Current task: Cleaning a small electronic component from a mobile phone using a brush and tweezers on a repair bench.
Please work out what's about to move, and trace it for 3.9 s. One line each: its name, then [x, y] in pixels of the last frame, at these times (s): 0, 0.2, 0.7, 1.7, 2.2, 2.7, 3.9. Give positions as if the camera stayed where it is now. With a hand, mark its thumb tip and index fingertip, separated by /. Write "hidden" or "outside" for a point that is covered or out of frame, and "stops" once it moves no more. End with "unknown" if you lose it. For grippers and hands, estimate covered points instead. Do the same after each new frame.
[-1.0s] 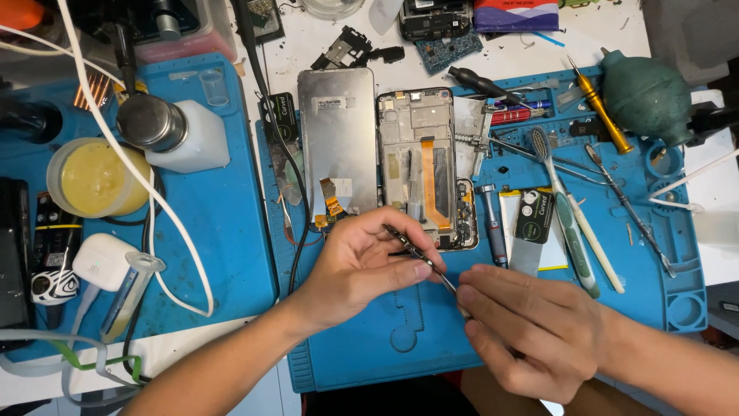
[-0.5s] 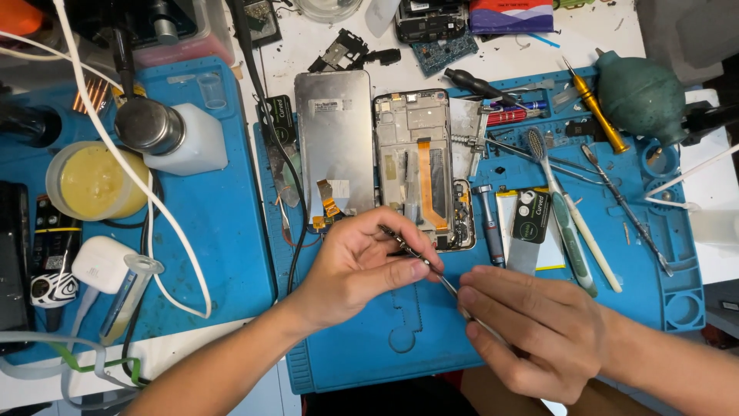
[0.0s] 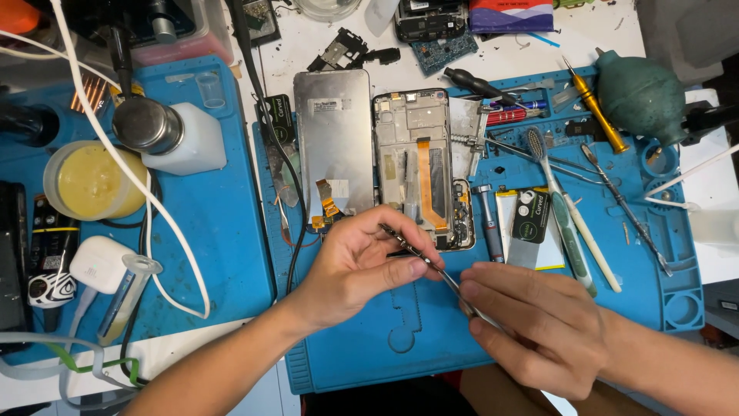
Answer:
long metal tweezers: [483, 315] [485, 317] [525, 340] [566, 288] [565, 286] [564, 285] [549, 250]
left hand: [423, 266]/[425, 250] [423, 265]/[423, 248] [422, 262]/[423, 241] [429, 270]/[429, 246] [430, 268]/[429, 245] [430, 269]/[429, 244] [430, 271]/[427, 234]
right hand: [483, 342]/[475, 325] [478, 339]/[473, 324] [488, 321]/[485, 308] [485, 294]/[503, 273] [487, 293]/[504, 273] [487, 293]/[503, 272] [485, 265]/[500, 255]

